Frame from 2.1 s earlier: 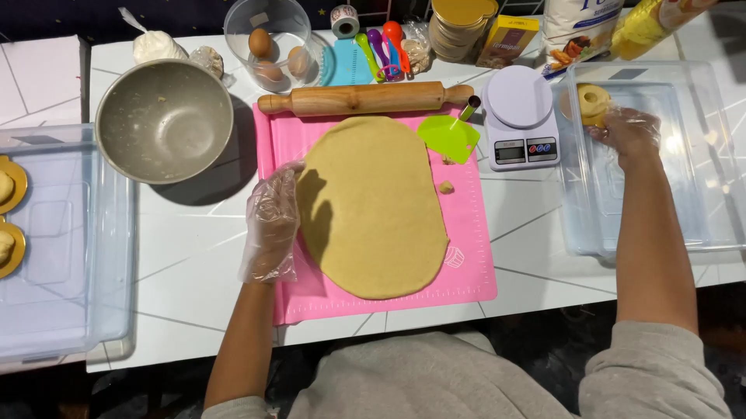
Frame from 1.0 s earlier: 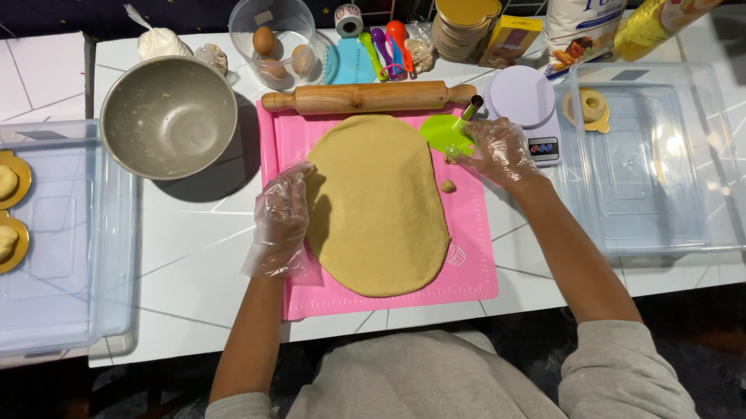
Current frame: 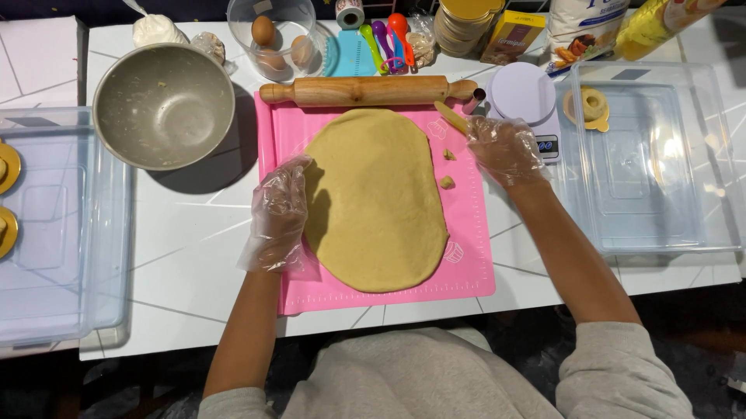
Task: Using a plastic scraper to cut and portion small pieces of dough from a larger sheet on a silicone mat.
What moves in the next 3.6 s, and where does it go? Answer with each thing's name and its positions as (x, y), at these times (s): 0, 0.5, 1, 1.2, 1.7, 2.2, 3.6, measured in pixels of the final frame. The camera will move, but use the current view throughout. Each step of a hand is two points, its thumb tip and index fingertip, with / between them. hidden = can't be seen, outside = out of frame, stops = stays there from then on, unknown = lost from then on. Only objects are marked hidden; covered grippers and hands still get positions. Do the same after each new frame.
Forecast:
green plastic dough scraper: (455, 119) (453, 203) (448, 180) (435, 175) (425, 143) (420, 141) (416, 137)
left hand: (299, 172)/(306, 161) (322, 176)/(323, 163) (382, 209)/(382, 181) (397, 195)/(393, 160) (396, 166)/(404, 139) (398, 173)/(402, 141) (394, 175)/(400, 137)
right hand: (473, 132)/(484, 141) (458, 206)/(468, 186) (443, 192)/(457, 161) (434, 181)/(447, 153) (426, 142)/(431, 126) (424, 137)/(424, 134) (412, 135)/(420, 119)

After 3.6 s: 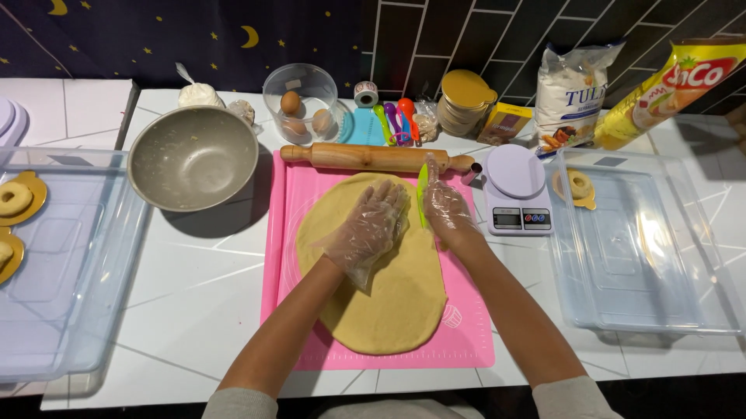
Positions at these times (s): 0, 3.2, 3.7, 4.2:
green plastic dough scraper: (422, 194) (422, 206) (423, 201) (418, 179)
left hand: (398, 231)/(405, 197) (346, 201)/(369, 202) (369, 218)/(377, 204) (377, 221)/(377, 205)
right hand: (418, 193)/(425, 181) (430, 211)/(426, 173) (427, 192)/(427, 164) (429, 170)/(441, 175)

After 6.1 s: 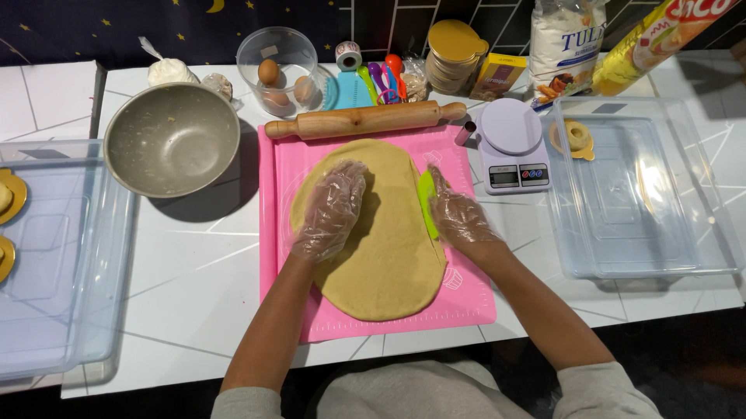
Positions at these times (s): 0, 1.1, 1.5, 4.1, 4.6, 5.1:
green plastic dough scraper: (428, 204) (444, 243) (441, 231) (441, 161) stops
left hand: (345, 189)/(361, 176) (364, 190)/(365, 175) (355, 192)/(352, 180) unknown
right hand: (450, 201)/(436, 177) (468, 240)/(469, 232) (445, 230)/(445, 197) (448, 155)/(451, 146) (423, 185)/(430, 185) (449, 243)/(451, 235)

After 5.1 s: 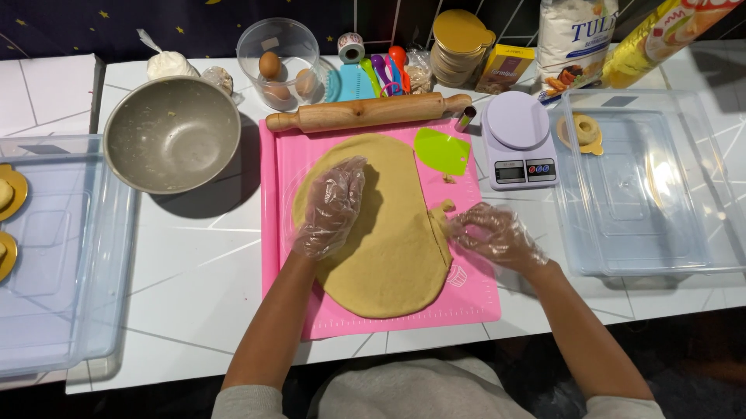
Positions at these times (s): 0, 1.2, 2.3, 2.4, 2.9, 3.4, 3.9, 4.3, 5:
narrow strip of dough: (439, 223) (492, 170) (388, 199) (388, 198) (381, 186) (369, 180) (367, 179) (370, 186) (392, 199)
left hand: (342, 182)/(334, 169) (357, 189)/(358, 178) (363, 170)/(385, 201) (363, 174)/(378, 209) (374, 179)/(385, 169) (358, 172)/(366, 159) (357, 172)/(363, 158) (353, 171)/(373, 164) (370, 188)/(386, 182)
right hand: (450, 237)/(452, 229) (511, 166)/(515, 144) (399, 190)/(398, 171) (403, 192)/(404, 169) (535, 155)/(527, 166) (536, 187)/(529, 175) (539, 190)/(528, 173) (507, 178)/(507, 179) (412, 193)/(411, 189)

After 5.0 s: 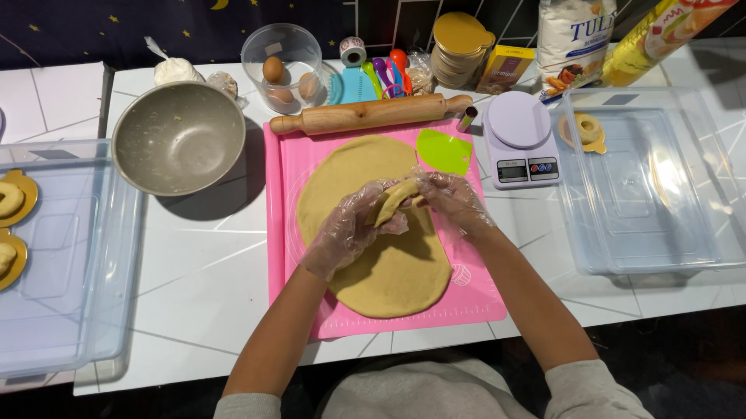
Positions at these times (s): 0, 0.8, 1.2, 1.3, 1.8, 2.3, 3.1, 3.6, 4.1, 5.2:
narrow strip of dough: (396, 199) (519, 114) (511, 119) (512, 121) (517, 119) stops
left hand: (374, 189)/(389, 183) (342, 174)/(368, 165) (343, 174)/(367, 167) (344, 175)/(366, 168) (344, 174)/(367, 167) (364, 217)/(375, 186) (421, 239)/(413, 223) (415, 228)/(406, 223) (427, 238)/(411, 233) (370, 184)/(369, 189)
right hand: (415, 193)/(414, 190) (541, 95)/(543, 95) (535, 96)/(534, 98) (536, 97)/(536, 102) (538, 91)/(549, 96) (439, 165)/(443, 156) (409, 165)/(401, 144) (436, 154)/(403, 141) (443, 158)/(413, 138) (463, 169)/(462, 163)

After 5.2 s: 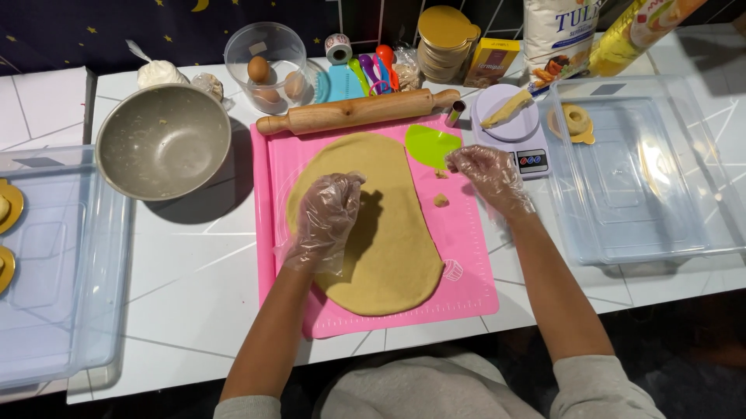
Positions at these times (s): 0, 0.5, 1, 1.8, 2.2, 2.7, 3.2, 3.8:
green plastic dough scraper: (432, 148) (429, 147) (426, 146) (423, 155) (424, 153) (433, 242) (425, 265) (443, 259)
left hand: (357, 183)/(357, 188) (381, 208)/(383, 202) (378, 207)/(375, 205) (376, 205)/(372, 202) (372, 194)/(380, 193) (377, 198)/(371, 198) (328, 180)/(333, 187) (339, 193)/(353, 185)
right hand: (451, 164)/(450, 159) (474, 124)/(472, 132) (428, 169)/(438, 134) (418, 176)/(432, 143) (421, 160)/(429, 129) (448, 251)/(439, 239) (434, 262)/(437, 260) (450, 275)/(461, 255)

